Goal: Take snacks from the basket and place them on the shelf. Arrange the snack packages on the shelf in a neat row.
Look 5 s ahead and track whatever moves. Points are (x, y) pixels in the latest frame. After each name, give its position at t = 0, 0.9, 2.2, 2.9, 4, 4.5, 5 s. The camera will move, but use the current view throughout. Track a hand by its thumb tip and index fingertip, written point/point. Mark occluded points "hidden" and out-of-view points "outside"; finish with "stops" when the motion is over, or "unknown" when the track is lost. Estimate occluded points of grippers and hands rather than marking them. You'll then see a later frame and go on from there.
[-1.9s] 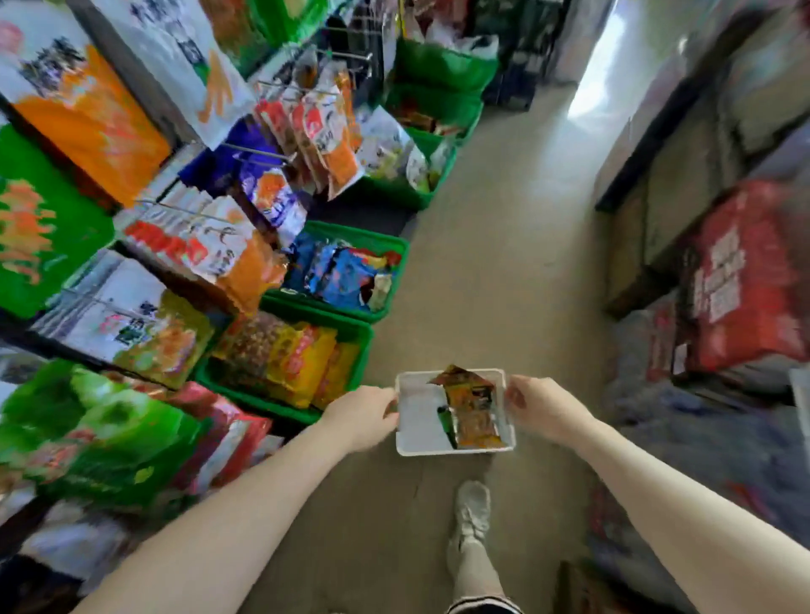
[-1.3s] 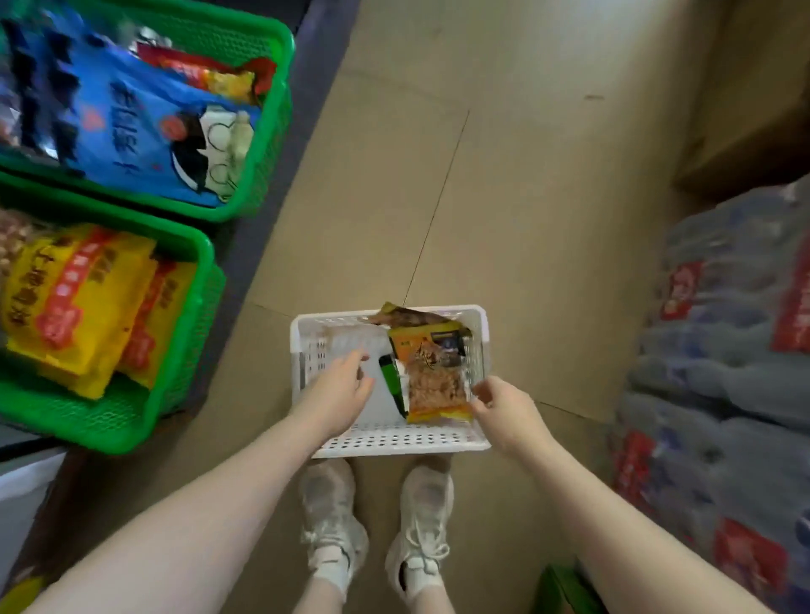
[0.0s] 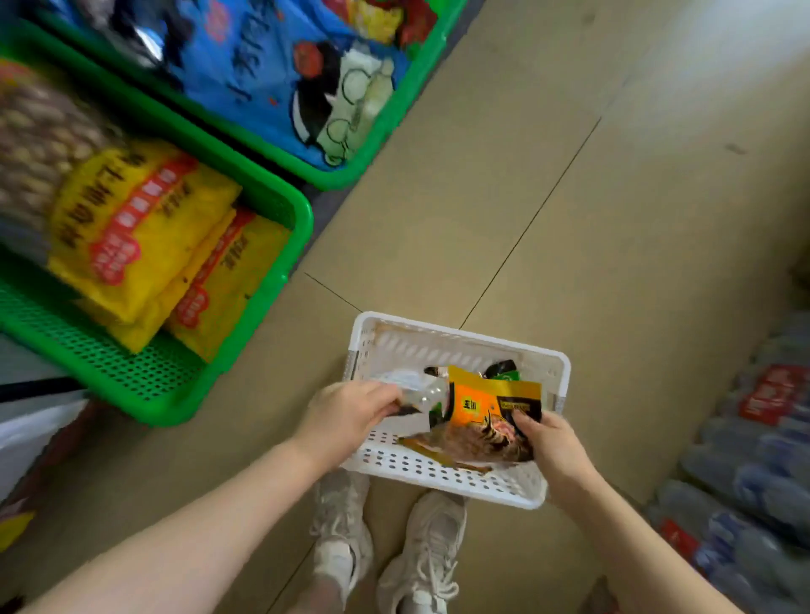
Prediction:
green peanut packet: (502, 372) (502, 372) (502, 372) (502, 372) (467, 412) (477, 426) hidden

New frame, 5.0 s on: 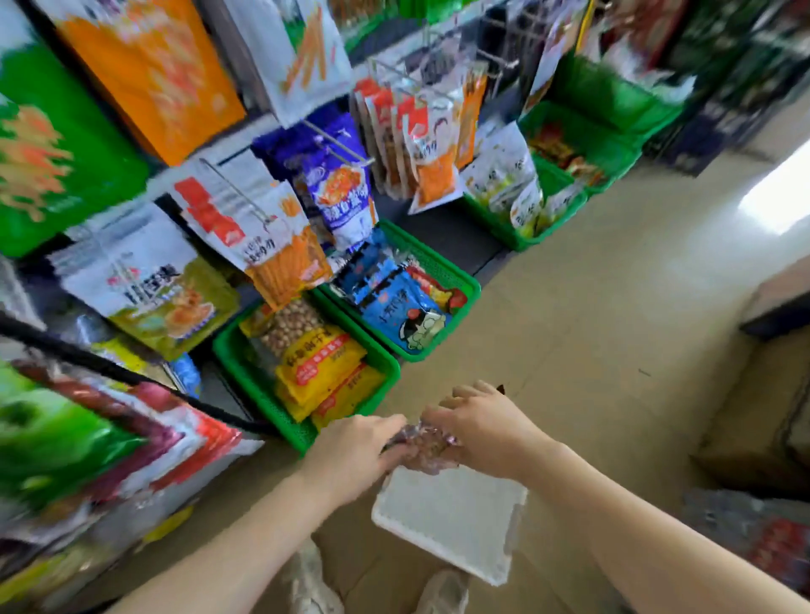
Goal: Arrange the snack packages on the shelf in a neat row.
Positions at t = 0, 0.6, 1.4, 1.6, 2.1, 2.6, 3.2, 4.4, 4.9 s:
green peanut packet: (428, 446) outside outside outside outside stops
right hand: (444, 451)/(428, 424) outside unknown

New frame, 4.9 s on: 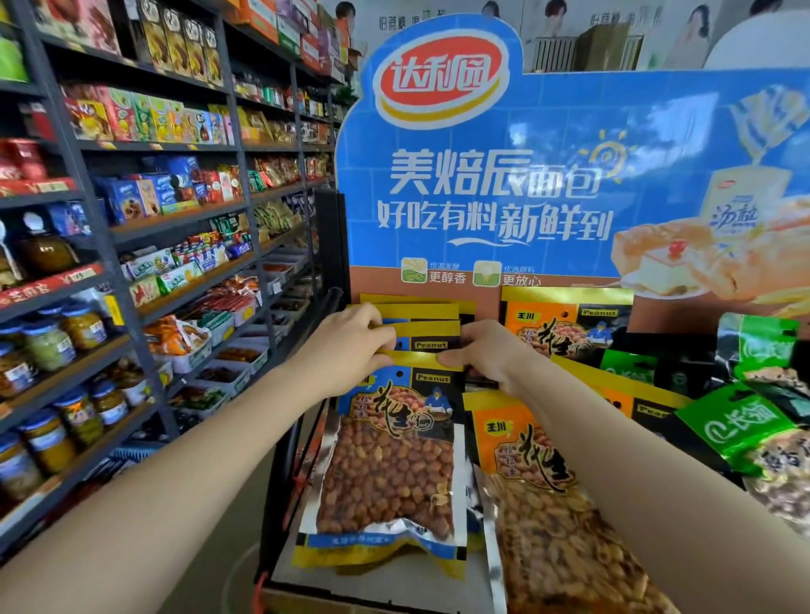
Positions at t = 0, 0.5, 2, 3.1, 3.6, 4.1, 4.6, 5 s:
orange peanut packet: (639, 411) (639, 411) (639, 411) (639, 411) (639, 411) (639, 411) (555, 362) (597, 372)
orange peanut packet: (563, 506) (563, 506) (573, 507) (565, 474) (569, 486) (556, 487) (568, 485) (572, 471)
blue peanut packet: (390, 456) (402, 433) (420, 452) stops
orange peanut packet: (566, 323) (566, 323) (566, 323) (566, 323) (567, 313) (558, 332) (540, 326) (530, 321)
left hand: (393, 353)/(384, 347) (419, 478)/(429, 393) (518, 421)/(512, 369) (521, 393)/(514, 377) (516, 397)/(492, 411) (523, 422)/(499, 372) (585, 551)/(574, 440) (576, 523)/(542, 419)
right hand: (438, 355)/(439, 356) (456, 339)/(460, 341) (567, 395)/(560, 398) (576, 368)/(578, 362) (623, 313)/(604, 307) (608, 351)/(595, 333) (544, 372)/(539, 343) (536, 335)/(547, 312)

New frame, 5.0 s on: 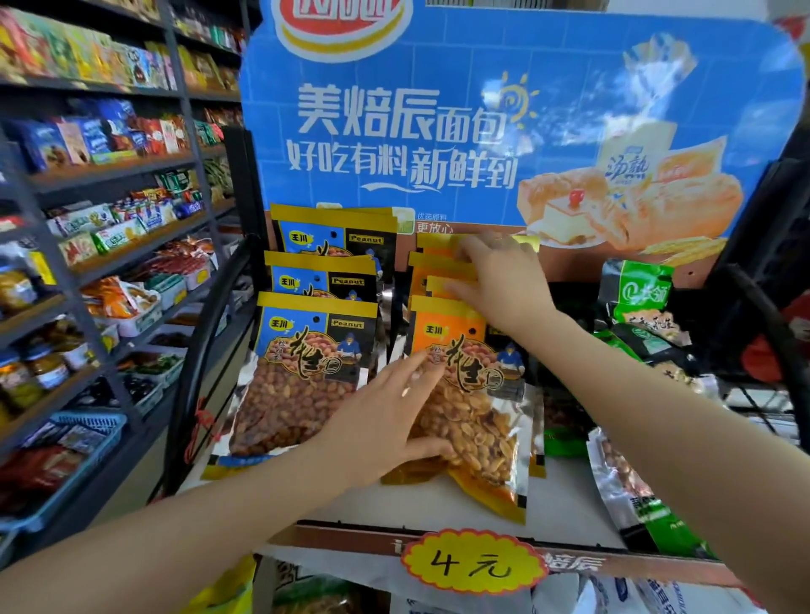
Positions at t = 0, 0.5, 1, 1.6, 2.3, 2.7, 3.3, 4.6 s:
green peanut packet: (645, 443) (645, 443) (645, 443) (645, 443) (752, 449) (779, 408) (789, 457) (789, 457)
blue peanut packet: (301, 382) (301, 384) (313, 373) stops
blue peanut packet: (321, 276) (321, 276) (335, 267) stops
orange peanut packet: (440, 267) (479, 278) stops
green peanut packet: (639, 297) (639, 297) (639, 297) (639, 297) (639, 297) (639, 297) (686, 319) (742, 323)
green peanut packet: (563, 411) (563, 411) (563, 411) (563, 411) (563, 411) (593, 378) (608, 384) (566, 378)
left hand: (459, 445)/(445, 358) (323, 444)/(336, 348) (333, 434)/(333, 339) (321, 427)/(330, 348) (544, 424)/(549, 378) (578, 437)/(552, 347) (602, 391)/(575, 330) (547, 294)/(555, 289)
right hand: (445, 281)/(459, 259) (365, 264)/(351, 247) (388, 253)/(382, 253) (383, 257)/(385, 239) (625, 340)/(616, 332) (653, 306)/(638, 300) (647, 296)/(670, 293) (683, 343)/(695, 326)

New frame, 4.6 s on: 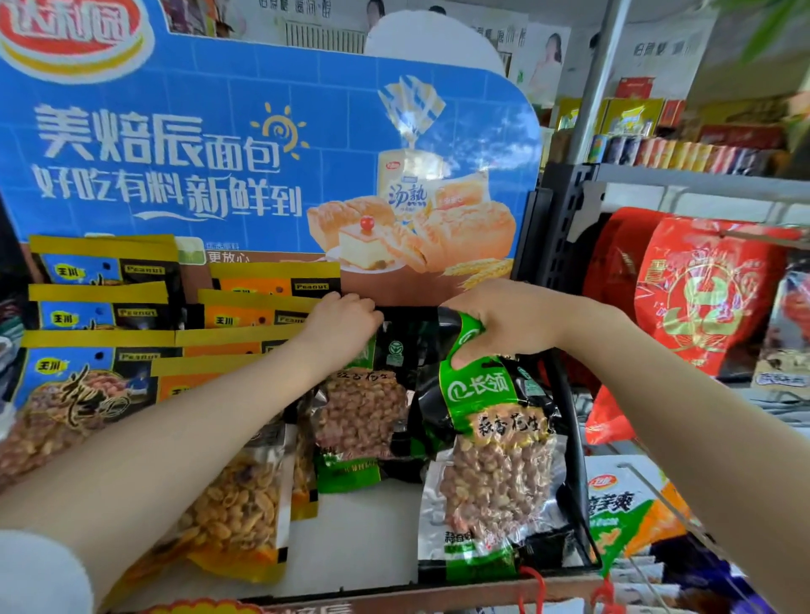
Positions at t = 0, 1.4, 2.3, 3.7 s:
green peanut packet: (494, 468) (494, 468) (500, 465) (460, 436)
green peanut packet: (471, 339) (436, 343) (440, 325) (440, 325)
green peanut packet: (361, 405) (391, 388) (413, 413) (385, 397)
left hand: (360, 319)/(373, 313) (373, 358)/(376, 361) (406, 377)/(395, 397) (416, 490)/(392, 427)
right hand: (446, 361)/(456, 344) (422, 308)/(417, 294) (491, 368)/(477, 368) (439, 453)/(432, 358)

